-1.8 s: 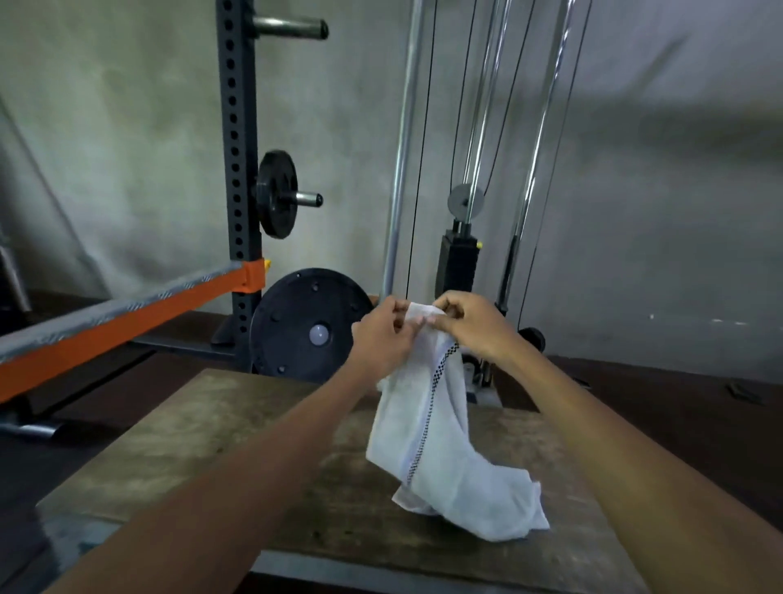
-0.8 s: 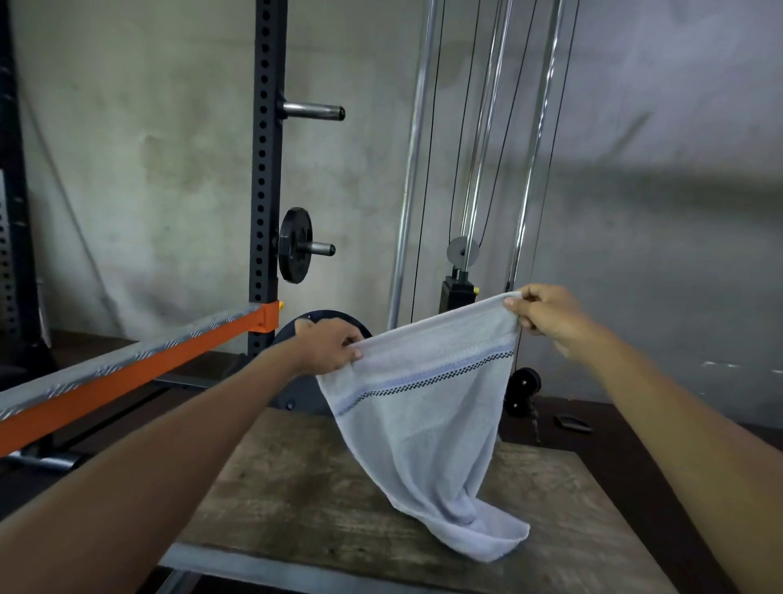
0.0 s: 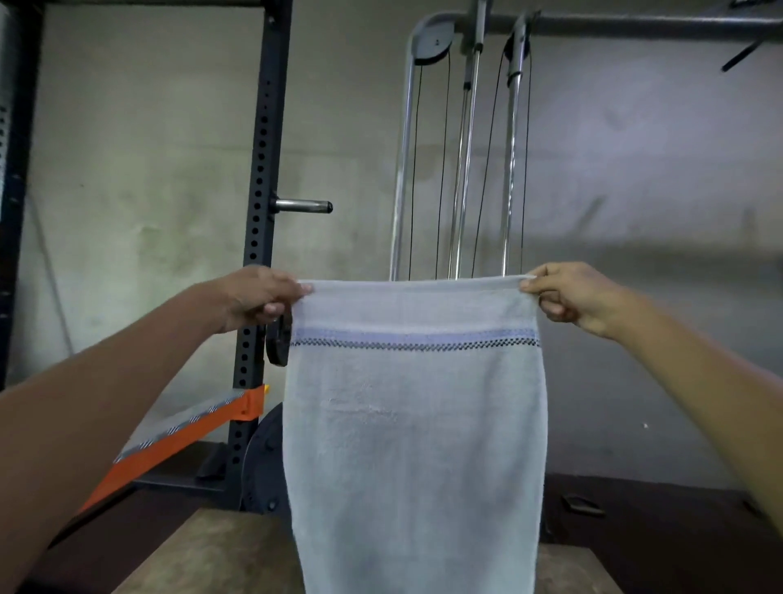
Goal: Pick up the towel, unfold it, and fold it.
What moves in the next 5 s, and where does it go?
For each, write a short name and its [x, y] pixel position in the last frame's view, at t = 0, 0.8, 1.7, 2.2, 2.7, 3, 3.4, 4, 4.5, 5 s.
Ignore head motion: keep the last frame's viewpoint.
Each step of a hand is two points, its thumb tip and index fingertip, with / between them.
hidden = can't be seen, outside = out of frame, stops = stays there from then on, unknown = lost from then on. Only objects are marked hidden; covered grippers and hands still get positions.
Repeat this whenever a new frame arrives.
white towel with checkered stripe: [416, 447] [421, 420] outside outside outside outside [422, 460] [425, 572] [425, 476] outside
left hand: [312, 290]/[310, 301] [327, 306]/[329, 310] outside [330, 568]/[328, 569] [337, 567]/[333, 561] [335, 519]/[338, 519] [336, 411]/[342, 414] [335, 434]/[337, 445] [339, 453]/[341, 451] outside
right hand: [523, 291]/[529, 285] [540, 328]/[545, 325] outside [461, 577]/[462, 581] [465, 583]/[465, 583] [473, 538]/[474, 543] [512, 425]/[510, 422] [540, 455]/[535, 451] [514, 472]/[516, 469] outside

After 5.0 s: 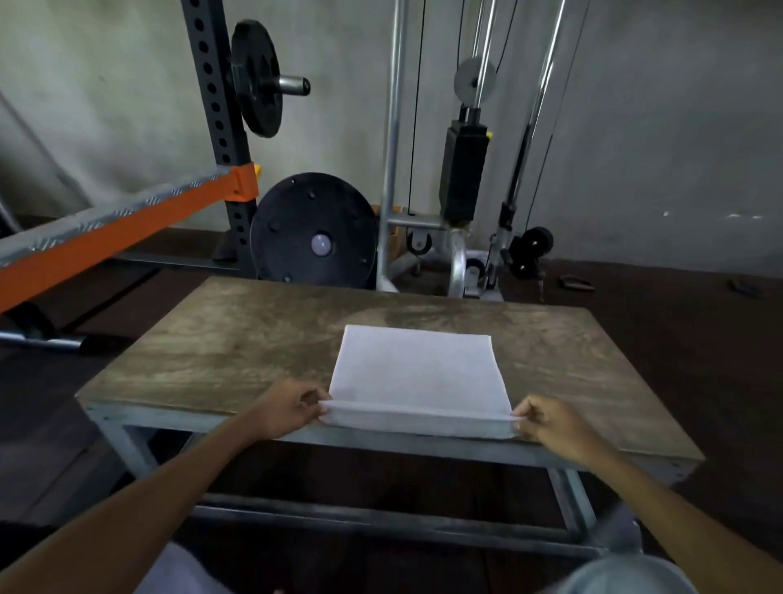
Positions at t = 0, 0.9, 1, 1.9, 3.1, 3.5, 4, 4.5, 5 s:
white towel with checkered stripe: [417, 382] [420, 359] [420, 358] [443, 318] [434, 372] [436, 373] [435, 374] [449, 376] [427, 366]
left hand: [324, 410]/[329, 411] [353, 319]/[355, 322] [354, 318]/[356, 320] [347, 271]/[348, 269] [399, 360]/[388, 336] [384, 367]/[372, 341] [333, 363]/[337, 365] [371, 376]/[345, 374] [358, 368]/[348, 375]
right hand: [518, 432]/[517, 428] [484, 334]/[482, 335] [484, 335]/[481, 333] [537, 286]/[533, 287] [430, 355]/[438, 337] [457, 368]/[480, 345] [445, 323]/[455, 331] [362, 337]/[358, 336] [363, 309]/[360, 312]

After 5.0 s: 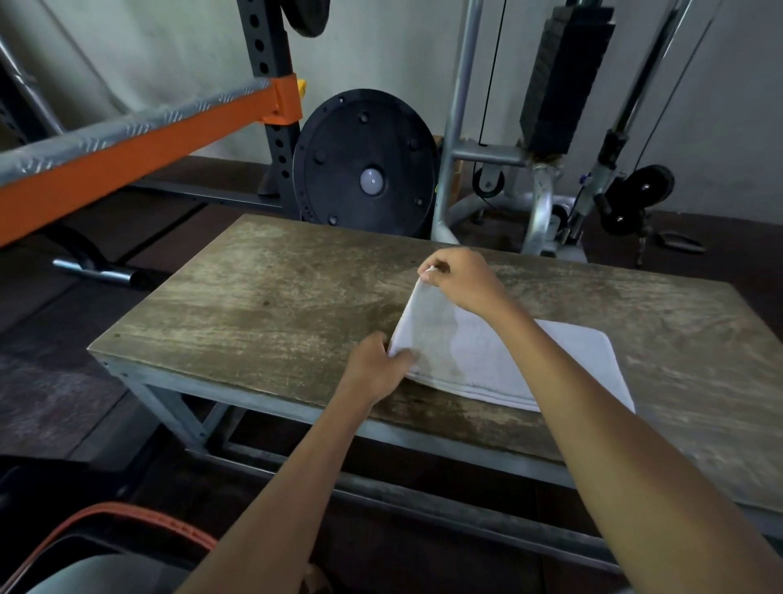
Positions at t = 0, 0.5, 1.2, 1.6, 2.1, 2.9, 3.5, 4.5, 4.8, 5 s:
white towel with checkered stripe: [504, 353] [487, 359] [502, 362] [501, 364] [502, 362] [500, 361] [499, 360] [497, 372] stops
left hand: [412, 349]/[399, 357] [450, 354]/[446, 336] [541, 413]/[543, 400] [462, 411]/[446, 373] [476, 389]/[457, 356] [445, 379]/[446, 371] [466, 401]/[443, 362] [484, 400]/[463, 394] [491, 417]/[485, 411] [489, 414]/[480, 410]
right hand: [424, 272]/[419, 275] [471, 274]/[468, 261] [545, 332]/[552, 321] [495, 360]/[504, 333] [492, 360]/[503, 332] [496, 361]/[505, 333] [500, 365]/[506, 331] [497, 368]/[489, 336] stops

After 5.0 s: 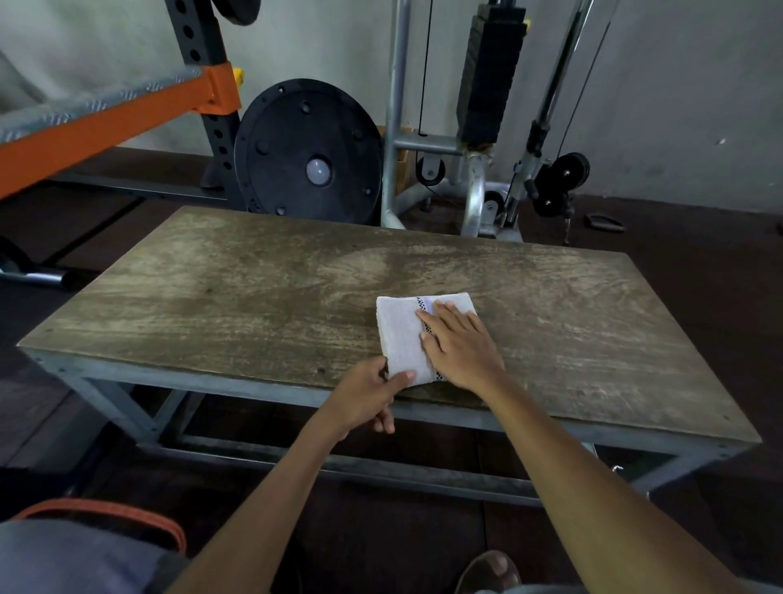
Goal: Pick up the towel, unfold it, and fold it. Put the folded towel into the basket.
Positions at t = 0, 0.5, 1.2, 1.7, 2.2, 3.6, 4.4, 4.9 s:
white towel with checkered stripe: [429, 338] [429, 338] [427, 341] [432, 337] [432, 336] outside outside outside
left hand: [415, 370]/[409, 369] [414, 370]/[415, 375] [401, 325]/[394, 310] [389, 321]/[376, 296] [401, 324]/[382, 314] outside outside outside
right hand: [425, 331]/[421, 305] [428, 336]/[423, 308] [436, 318]/[455, 286] [463, 312]/[476, 297] [458, 333]/[474, 345] [1, 221]/[14, 191] outside outside

